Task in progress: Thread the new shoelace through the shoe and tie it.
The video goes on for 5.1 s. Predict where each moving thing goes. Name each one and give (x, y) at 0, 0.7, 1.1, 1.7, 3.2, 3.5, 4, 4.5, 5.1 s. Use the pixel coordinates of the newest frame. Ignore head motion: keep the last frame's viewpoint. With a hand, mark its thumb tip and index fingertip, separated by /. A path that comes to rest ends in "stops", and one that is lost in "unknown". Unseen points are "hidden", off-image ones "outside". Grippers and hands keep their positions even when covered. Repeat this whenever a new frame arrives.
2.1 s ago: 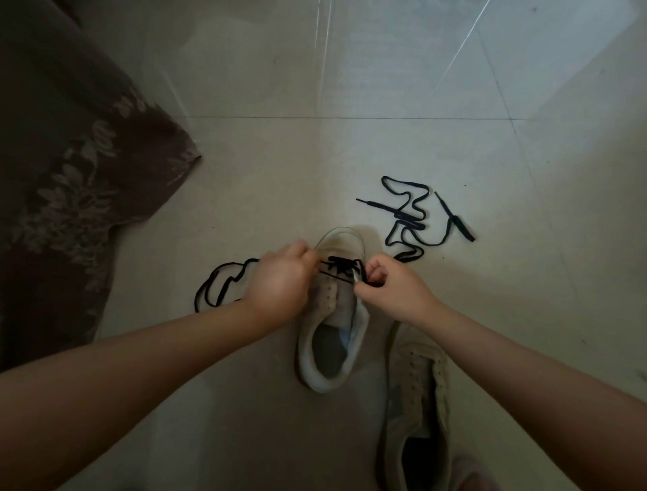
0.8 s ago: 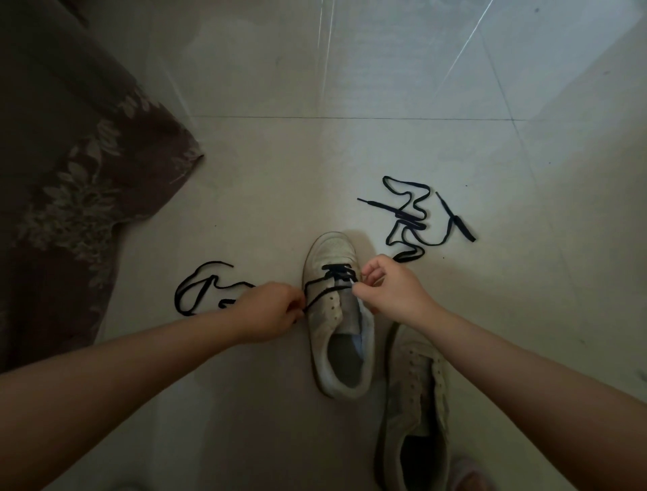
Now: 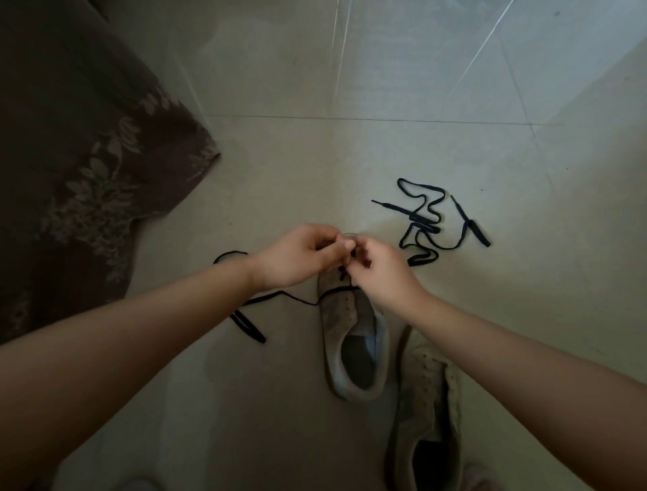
off-white sneaker: (352, 317) (352, 317) (352, 317) (356, 315) (354, 316) (353, 310) (350, 306) (347, 303) (337, 302)
black shoelace: (342, 276) (344, 268) (359, 272) (351, 273) (352, 274) (354, 269) (349, 268) (353, 263) (351, 263)
left hand: (351, 244)/(347, 260) (352, 186)/(368, 192) (350, 271)/(349, 282) (339, 271)/(338, 264) (342, 278)/(340, 270) (342, 270)/(345, 265) (327, 255)/(335, 244) (348, 277)/(351, 252) (343, 275)/(345, 237)
right hand: (340, 251)/(336, 248) (341, 242)/(332, 249) (395, 199)/(374, 204) (353, 289)/(354, 285) (372, 275)/(368, 279) (390, 256)/(386, 255) (364, 283)/(381, 296) (406, 251)/(410, 258) (371, 287)/(393, 303)

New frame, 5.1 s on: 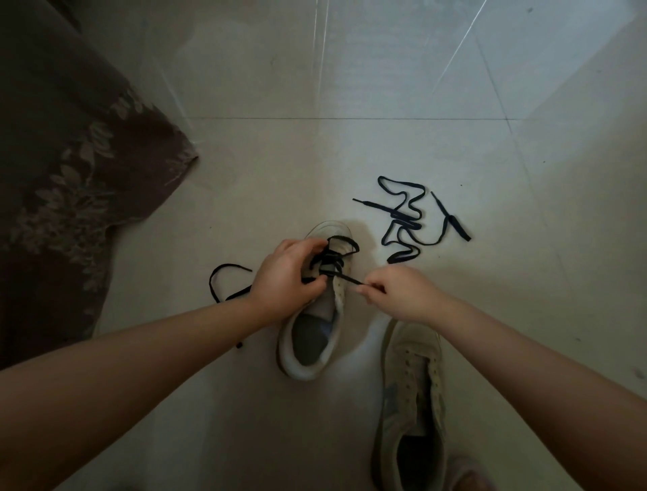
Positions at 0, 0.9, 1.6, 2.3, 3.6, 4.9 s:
off-white sneaker: (318, 302) (312, 289) (310, 285) (302, 284) (307, 285) (312, 289)
black shoelace: (332, 262) (322, 255) (327, 246) (325, 238) (319, 243) (324, 247)
left hand: (324, 274)/(325, 237) (315, 263)/(317, 224) (314, 252)/(312, 249) (340, 258)/(339, 268) (321, 260)/(321, 254) (329, 268)/(330, 262)
right hand: (353, 285)/(374, 300) (382, 259)/(412, 273) (383, 213)/(389, 232) (374, 184)/(358, 189) (339, 254)/(337, 253) (341, 263)/(339, 266)

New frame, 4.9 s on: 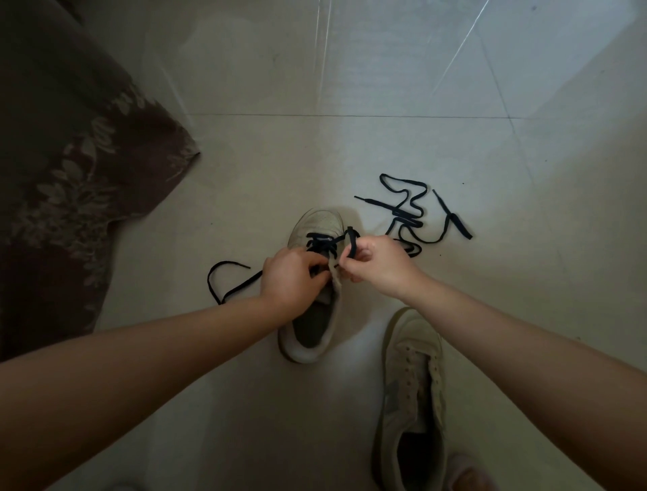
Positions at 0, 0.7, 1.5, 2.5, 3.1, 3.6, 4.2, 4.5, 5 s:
black shoelace: (326, 244) (326, 254) (323, 257) (325, 258) (323, 258) (322, 258) (322, 256) (322, 252) (322, 251)
left hand: (330, 265)/(331, 259) (304, 249)/(310, 251) (292, 283)/(290, 284) (325, 277)/(312, 275) (261, 274)/(256, 260) (232, 266)/(227, 262) (307, 255)/(309, 254) (304, 261)/(305, 260) (303, 257)/(304, 257)
right hand: (342, 260)/(341, 263) (334, 272)/(343, 268) (343, 266)/(350, 259) (341, 270)/(351, 271) (338, 267)/(342, 262) (334, 268)/(339, 263) (334, 277)/(335, 265) (331, 271)/(332, 265) (330, 259)/(330, 263)

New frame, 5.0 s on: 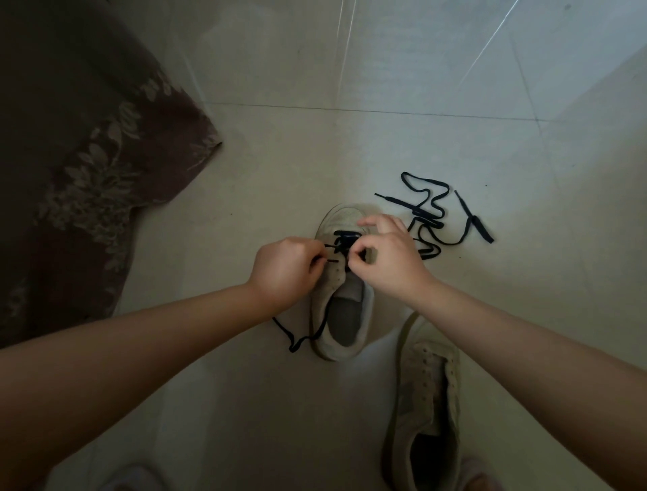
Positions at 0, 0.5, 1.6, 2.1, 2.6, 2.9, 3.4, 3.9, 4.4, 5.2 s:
off-white sneaker: (342, 282) (343, 283) (351, 289) (339, 287) (336, 289) (336, 290) (342, 287) (335, 276) (351, 304) (353, 303)
black shoelace: (343, 247) (346, 244) (351, 252) (344, 256) (350, 257) (354, 260) (350, 251) (340, 246) (357, 264) (355, 268)
left hand: (323, 252)/(324, 253) (334, 251)/(335, 254) (351, 274)/(335, 244) (334, 258)/(323, 236) (333, 256)/(310, 214) (337, 260)/(321, 229) (335, 260)/(320, 238) (325, 248)/(310, 228) (362, 294)/(331, 272) (357, 248)/(349, 248)
right hand: (350, 255)/(350, 259) (344, 264)/(340, 258) (382, 236)/(381, 238) (388, 267)/(390, 278) (390, 232)/(409, 248) (375, 258)/(382, 262) (399, 239)/(412, 260) (441, 227)/(456, 242) (318, 125)/(320, 149) (349, 252)/(341, 251)

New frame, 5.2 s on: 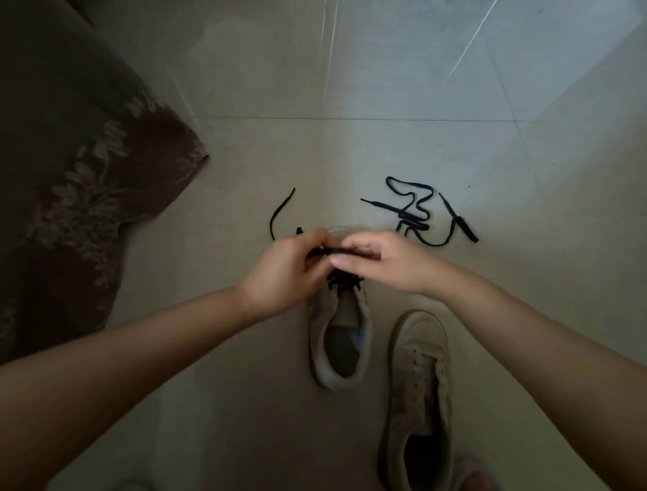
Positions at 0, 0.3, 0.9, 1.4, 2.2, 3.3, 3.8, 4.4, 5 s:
off-white sneaker: (339, 308) (339, 308) (339, 308) (343, 307) (338, 308) (321, 303) (320, 304) (319, 306) (326, 309)
black shoelace: (341, 273) (344, 266) (348, 270) (347, 272) (345, 273) (333, 267) (325, 266) (319, 267) (330, 270)
left hand: (341, 254)/(334, 254) (314, 253)/(307, 262) (337, 267)/(337, 270) (346, 277)/(340, 278) (331, 308)/(333, 301) (316, 285)/(320, 281) (317, 297)/(314, 282) (316, 308)/(311, 289) (329, 293)/(339, 293)
right hand: (334, 258)/(326, 258) (393, 213)/(385, 223) (377, 247)/(367, 257) (354, 265)/(347, 264) (365, 272)/(352, 268) (343, 282)/(336, 278) (332, 280)/(329, 273) (326, 283)/(317, 276) (332, 281)/(327, 283)

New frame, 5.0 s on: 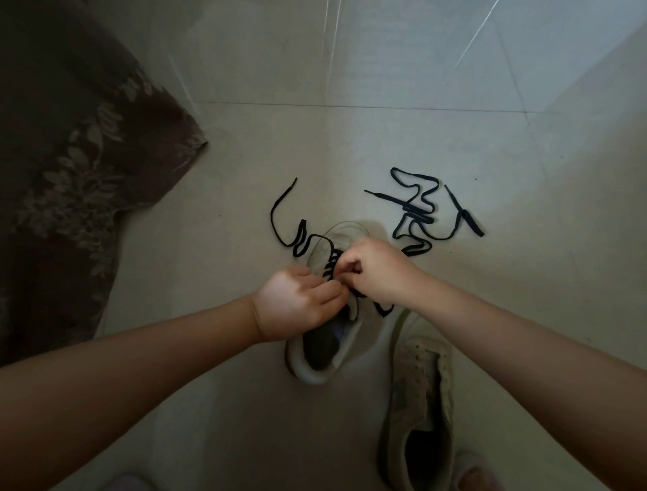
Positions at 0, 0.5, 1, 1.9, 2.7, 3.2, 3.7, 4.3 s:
off-white sneaker: (329, 303) (338, 309) (333, 294) (332, 287) (330, 291) (323, 298) stops
black shoelace: (333, 263) (312, 228) (338, 262) (325, 253) (323, 256) stops
left hand: (332, 286)/(342, 286) (357, 288)/(330, 287) (251, 281)/(244, 298) (316, 264)/(315, 276) (265, 294)/(255, 296) (309, 192)/(316, 195) (345, 208)/(333, 231) (285, 242)/(279, 233)
right hand: (335, 274)/(329, 276) (309, 195)/(306, 198) (321, 302)/(344, 237) (352, 288)/(350, 239) (346, 291)/(346, 243) (342, 303)/(334, 258) (339, 184)/(309, 198) (367, 188)/(344, 199)

